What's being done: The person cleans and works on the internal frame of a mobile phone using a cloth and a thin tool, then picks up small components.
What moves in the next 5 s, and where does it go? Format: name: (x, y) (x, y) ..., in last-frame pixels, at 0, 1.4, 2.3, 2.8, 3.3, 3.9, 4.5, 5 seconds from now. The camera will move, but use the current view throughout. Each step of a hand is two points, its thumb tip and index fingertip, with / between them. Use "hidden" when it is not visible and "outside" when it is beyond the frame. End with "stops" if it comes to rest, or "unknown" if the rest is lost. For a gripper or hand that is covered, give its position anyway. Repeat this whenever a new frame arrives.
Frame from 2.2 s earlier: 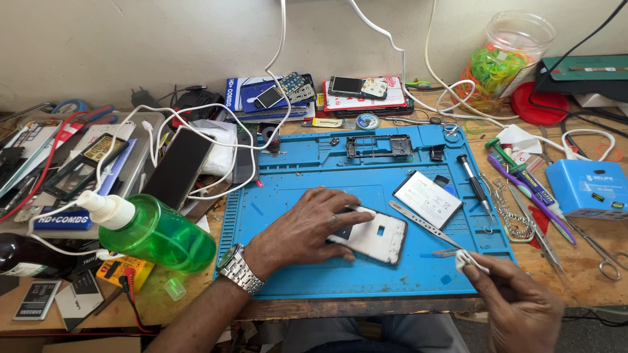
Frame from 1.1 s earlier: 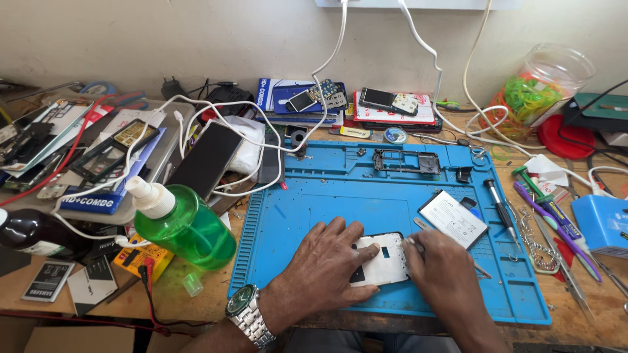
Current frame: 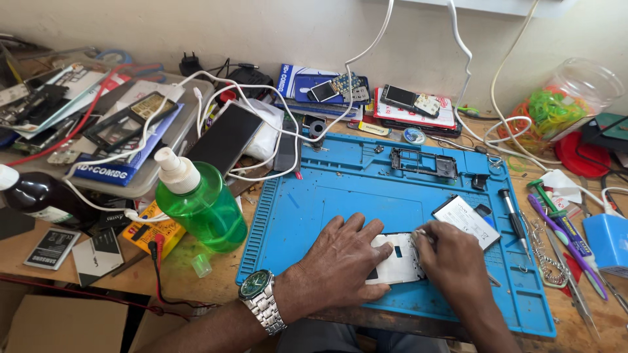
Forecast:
white and black phone frame: (389, 259) (384, 259) (378, 255) (372, 242) (372, 241) (368, 242) stops
crumpled white cloth: (422, 234) (423, 237) (422, 261) (415, 250) (402, 234) stops
left hand: (382, 290)/(380, 255) (375, 291)/(380, 250) (361, 270)/(382, 261) (362, 262)/(381, 254) (364, 266)/(382, 255) (363, 266)/(382, 254) (361, 264)/(381, 253) (358, 262)/(378, 251)
right hand: (418, 236)/(425, 238) (424, 237)/(424, 227) (419, 260)/(422, 253) (409, 251)/(413, 247) (401, 237)/(401, 234) stops

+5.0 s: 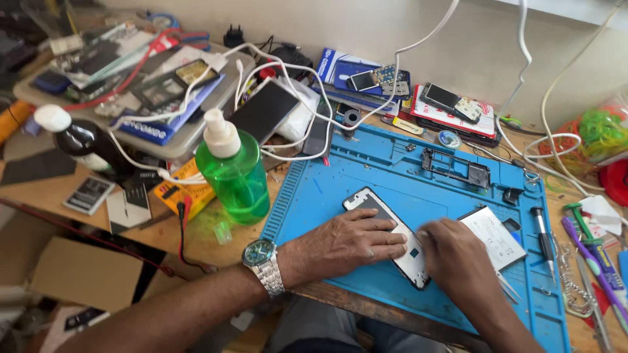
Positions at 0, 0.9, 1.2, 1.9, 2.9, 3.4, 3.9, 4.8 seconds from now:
crumpled white cloth: (422, 235) (427, 242) (422, 237) (404, 212) (436, 253) (428, 242) (425, 243) (410, 229)
right hand: (423, 238)/(425, 237) (423, 243)/(428, 240) (416, 237)/(421, 234) (400, 210)/(403, 208) (428, 250)/(434, 246) (422, 243)/(428, 241) (420, 245)/(423, 240) (411, 233)/(417, 231)

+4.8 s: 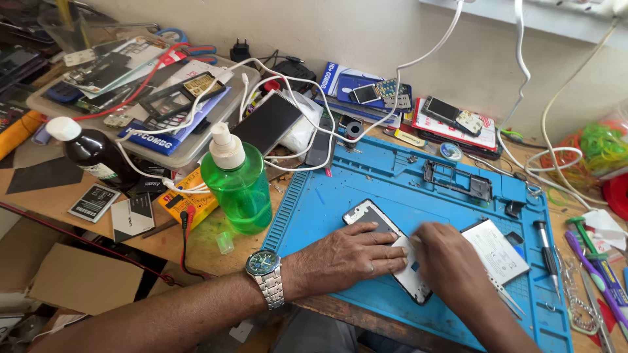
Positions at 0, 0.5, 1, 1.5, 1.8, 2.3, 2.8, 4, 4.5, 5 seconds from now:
white and black phone frame: (391, 248) (393, 250) (397, 255) (398, 255) (403, 258) (403, 257) (399, 255) (397, 253) (402, 260) (408, 265)
crumpled white cloth: (414, 239) (414, 239) (401, 226) (388, 213) (384, 215) (371, 204) (366, 205) (402, 227) (376, 205) (444, 217)
left hand: (383, 273)/(403, 262) (380, 272)/(404, 262) (381, 270)/(404, 263) (379, 271)/(400, 263) (381, 274)/(403, 265) (383, 274)/(408, 269) (383, 275)/(405, 269) (382, 272)/(403, 268) (383, 276)/(403, 271) (387, 280)/(411, 275)
right hand: (415, 243)/(421, 241) (410, 239)/(414, 237) (381, 205)/(390, 207) (388, 212)/(391, 212) (385, 214)/(387, 212) (376, 207)/(372, 202) (369, 205)/(369, 204) (395, 230)/(402, 229) (373, 204)/(380, 206) (466, 231)/(446, 197)

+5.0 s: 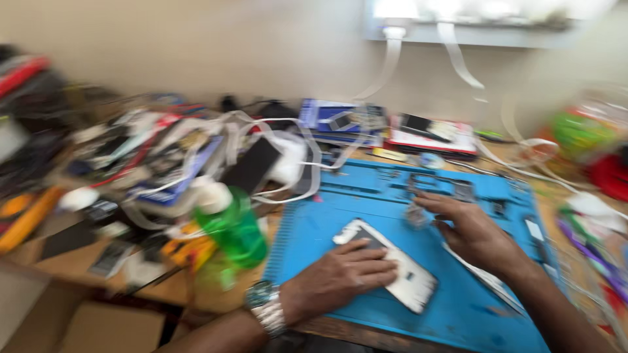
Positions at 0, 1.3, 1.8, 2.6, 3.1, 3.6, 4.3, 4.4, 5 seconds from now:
white and black phone frame: (388, 265) (400, 281) (400, 283) (400, 281) (406, 281) (409, 221) (268, 303) (250, 304) (403, 280)
crumpled white cloth: (416, 215) (523, 255) stops
metal tweezers: (486, 279) (529, 309) (467, 286) (500, 296) (537, 332) (532, 329) (538, 323) (539, 322) (543, 317)
left hand: (371, 282)/(392, 274) (388, 316)/(410, 300) (389, 315)/(411, 301) (385, 308)/(409, 299) (397, 291)/(417, 283) (391, 210)/(406, 199) (246, 330)/(249, 314) (225, 333)/(229, 318) (399, 304)/(411, 294)
right hand: (436, 224)/(412, 197) (484, 308)/(486, 297) (446, 295)/(459, 299) (485, 300)/(484, 311) (501, 337)/(501, 317) (501, 328)/(502, 310) (597, 340)/(573, 338) (587, 340)/(571, 342) (525, 318)/(517, 300)

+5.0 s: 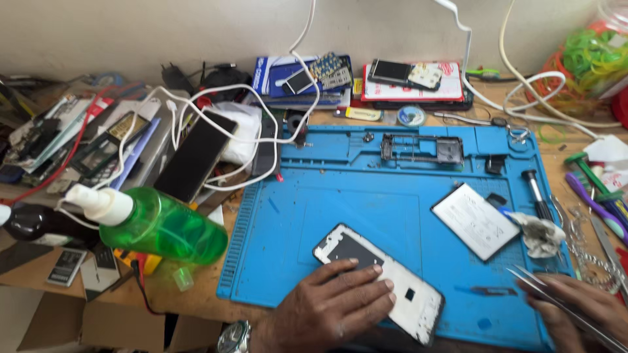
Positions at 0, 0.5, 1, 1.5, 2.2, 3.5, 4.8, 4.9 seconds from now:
white and black phone frame: (381, 282) (370, 294) (365, 296) (360, 298) (355, 301) (337, 311) (372, 317) (385, 333)
metal tweezers: (559, 302) (504, 340) (481, 320) (425, 317) (422, 312) (338, 314) outside outside
left hand: (376, 311)/(390, 299) (365, 321)/(385, 301) (364, 319)/(382, 304) (367, 322)/(386, 305) (366, 321)/(383, 307) (362, 323)/(378, 308) (358, 316)/(380, 304) (351, 319)/(371, 301)
right hand: (537, 299)/(529, 277) (458, 303)/(461, 283) (444, 286)/(444, 269) (413, 274)/(416, 255) (416, 271)/(413, 254) (380, 245)/(375, 229) (552, 261)/(564, 233) (547, 247)/(554, 221)

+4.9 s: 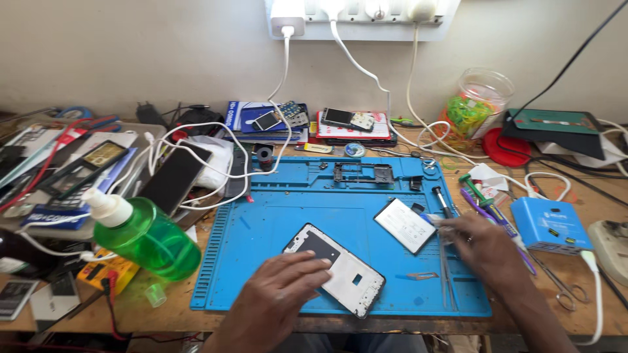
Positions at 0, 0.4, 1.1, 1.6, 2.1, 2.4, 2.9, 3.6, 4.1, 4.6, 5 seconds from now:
white and black phone frame: (334, 269) (297, 263) (297, 263) (297, 263) (297, 263) (297, 263) (297, 263) (321, 273) (309, 246) (288, 247) (274, 240)
crumpled white cloth: (446, 228) (351, 257) (152, 180) (100, 201) (103, 196) (112, 196) (355, 257) (426, 264) (370, 268) (346, 271) (343, 261)
left hand: (310, 295)/(324, 276) (314, 283)/(312, 252) (160, 224)/(69, 176) (169, 212)/(92, 179) (163, 211)/(103, 193) (175, 217)/(104, 184) (288, 285)/(260, 252) (311, 269)/(328, 246) (304, 243)/(304, 222) (308, 258)/(301, 234) (305, 255)/(299, 232)
right hand: (444, 233)/(447, 216) (363, 252)/(347, 245) (146, 187)/(129, 173) (95, 197)/(77, 175) (97, 191)/(93, 174) (108, 192)/(105, 173) (349, 260)/(348, 250) (432, 269)/(433, 254) (376, 270)/(370, 257) (335, 271)/(338, 257) (337, 265)/(336, 247)

